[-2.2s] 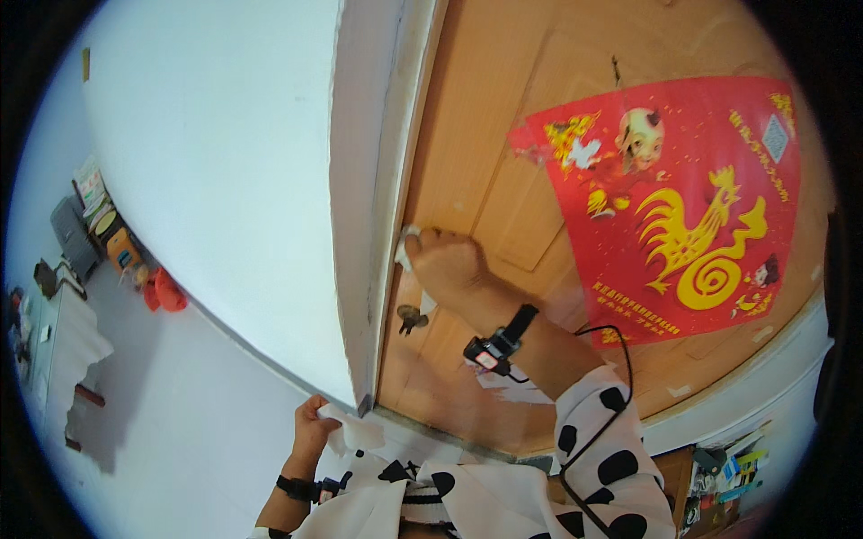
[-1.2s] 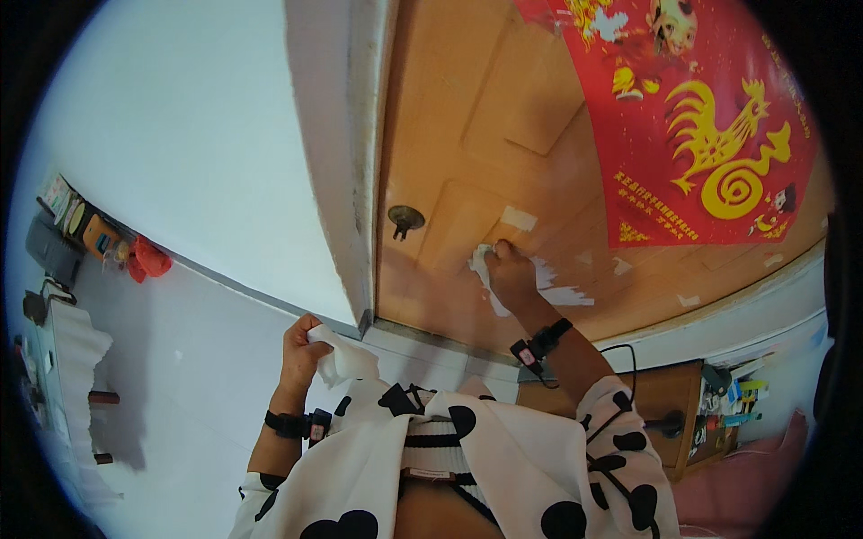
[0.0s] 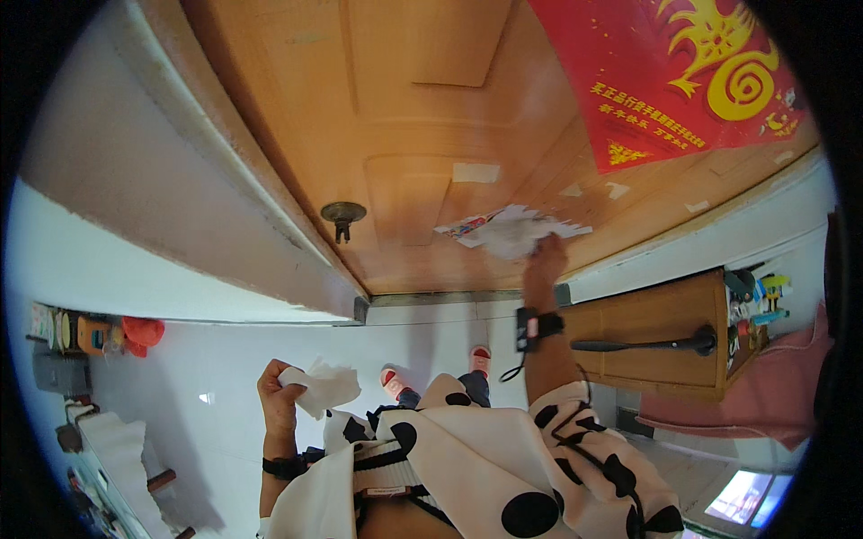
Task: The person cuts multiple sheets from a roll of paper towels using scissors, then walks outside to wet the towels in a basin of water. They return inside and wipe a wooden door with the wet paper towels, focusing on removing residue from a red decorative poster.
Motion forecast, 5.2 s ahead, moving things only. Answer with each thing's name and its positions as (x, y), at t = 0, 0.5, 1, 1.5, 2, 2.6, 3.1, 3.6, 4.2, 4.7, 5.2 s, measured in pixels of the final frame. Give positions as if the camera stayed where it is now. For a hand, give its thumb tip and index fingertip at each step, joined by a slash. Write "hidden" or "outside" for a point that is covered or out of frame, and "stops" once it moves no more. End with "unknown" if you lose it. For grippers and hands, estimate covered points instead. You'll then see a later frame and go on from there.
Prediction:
crumpled wet white paper towel: (512, 237) (429, 186) (692, 201) (506, 257) (366, 256) (480, 270) (374, 262) (529, 205) (461, 311) (441, 302) (402, 325)
folded white paper towel: (322, 387) (333, 368) (361, 366) (383, 367) (329, 391) (324, 391) (319, 394) (373, 361) (462, 347) (467, 328) (432, 356)
left hand: (299, 388)/(295, 378) (307, 366)/(304, 353) (336, 361)/(331, 347) (358, 366)/(356, 351) (303, 392)/(300, 381) (301, 394)/(297, 383) (295, 400)/(291, 388) (353, 354)/(352, 329) (461, 329)/(459, 299) (449, 315)/(453, 288) (408, 338)/(407, 312)
right hand: (540, 235)/(541, 231) (463, 205)/(467, 186) (700, 205)/(707, 196) (507, 254)/(513, 253) (389, 261)/(390, 260) (483, 275)/(489, 275) (398, 257)/(393, 261) (567, 208)/(555, 198) (485, 318)/(478, 298) (639, 209)/(626, 196) (613, 201)/(604, 193)

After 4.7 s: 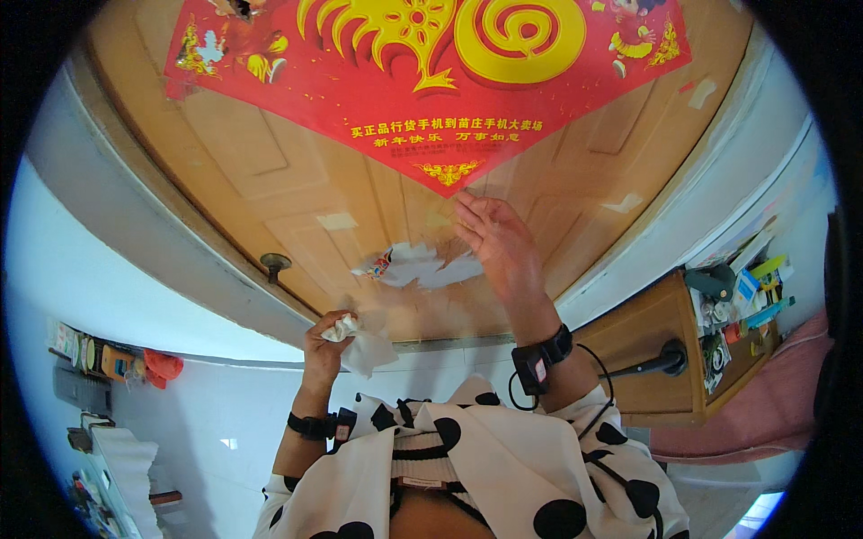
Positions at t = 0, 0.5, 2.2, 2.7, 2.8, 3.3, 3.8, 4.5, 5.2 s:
crumpled wet white paper towel: (343, 327) (311, 344) (270, 330) (258, 322) (260, 323) (262, 326) (272, 322) (275, 326) (268, 312)
folded white paper towel: (368, 350) (337, 372) (293, 354) (280, 348) (280, 349) (281, 353) (290, 355) (292, 356) (286, 341)
red rooster poster: (438, 47) (438, 47) outside outside outside outside outside outside outside
left hand: (353, 339)/(351, 316) (317, 355)/(314, 334) (283, 338)/(273, 315) (271, 333)/(262, 309) (273, 333)/(265, 310) (273, 338)/(265, 314) (282, 336)/(276, 311) (287, 341)/(280, 317) (279, 326)/(273, 301)
right hand: (490, 219)/(477, 210) (483, 220)/(476, 215) (192, 99)/(161, 102) (180, 115)/(160, 112) (178, 116)/(156, 114) (187, 113)/(170, 106) (206, 98)/(205, 87) (187, 30)/(190, 22) (285, 78)/(280, 63)

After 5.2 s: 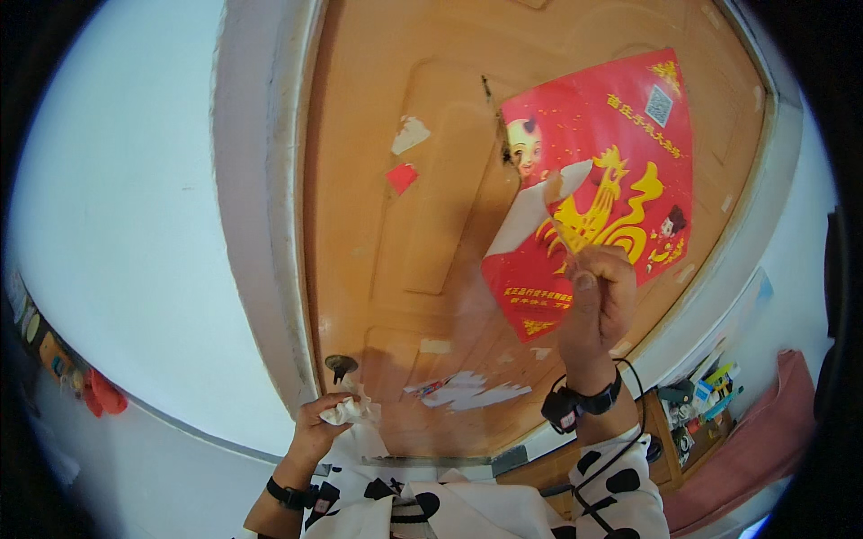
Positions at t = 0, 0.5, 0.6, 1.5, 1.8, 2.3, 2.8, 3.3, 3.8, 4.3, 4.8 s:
crumpled wet white paper towel: (344, 411) (378, 386) (420, 369) (578, 326) (571, 326) (477, 284) (463, 259) (460, 261) (492, 289) (533, 313) (504, 305)
folded white paper towel: (361, 441) (385, 435) (412, 425) hidden hidden hidden hidden hidden hidden hidden hidden
red rooster poster: (597, 199) (604, 204) (610, 207) (591, 186) (593, 190) (584, 203) (576, 202) (572, 204) (599, 206) (613, 206) (603, 201)
left hand: (353, 426)/(354, 402) (387, 402)/(389, 381) (425, 385)/(431, 361) (571, 316)/(566, 305) (559, 321)/(557, 306) (473, 281)/(473, 263) (457, 257)/(456, 238) (456, 258)/(456, 243) (487, 283)/(490, 267) (515, 319)/(523, 288) (498, 307)/(499, 272)
right hand: (576, 272)/(584, 265) (658, 278)/(655, 275) (656, 275)/(653, 271) (518, 357)/(515, 362) (541, 350)/(536, 350) (564, 147)/(557, 117) (519, 118)/(498, 90) (518, 121)/(510, 106) (557, 128)/(552, 123) (577, 133)/(570, 121) (579, 136)/(572, 122)

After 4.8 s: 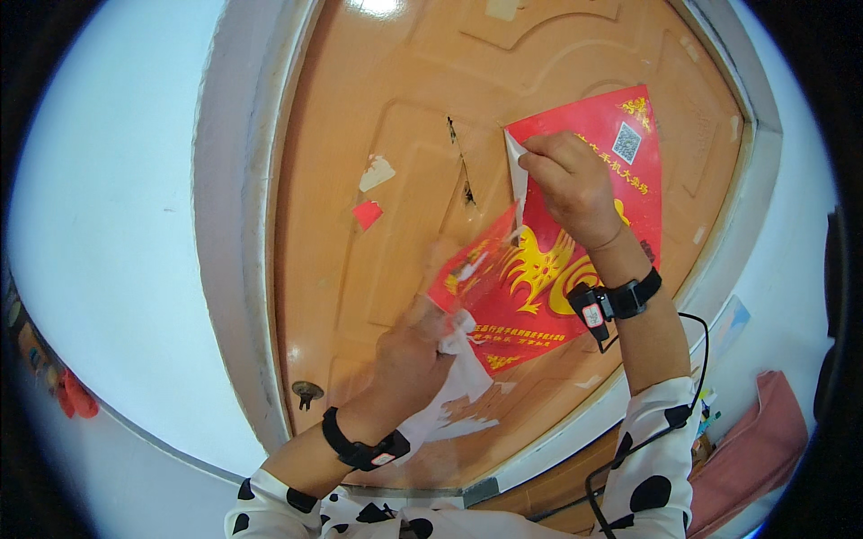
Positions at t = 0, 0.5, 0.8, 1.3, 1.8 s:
crumpled wet white paper towel: (460, 340) (434, 320) (427, 303) (420, 300) (421, 298)
red rooster poster: (560, 240) (534, 238) (536, 235) stops
left hand: (454, 342)/(455, 308) (434, 323)/(438, 299) (426, 312)/(433, 288) stops
right hand: (538, 176)/(531, 162) (519, 163)/(524, 146) (516, 153)/(525, 144) (503, 148)/(512, 153) (509, 154)/(524, 172)

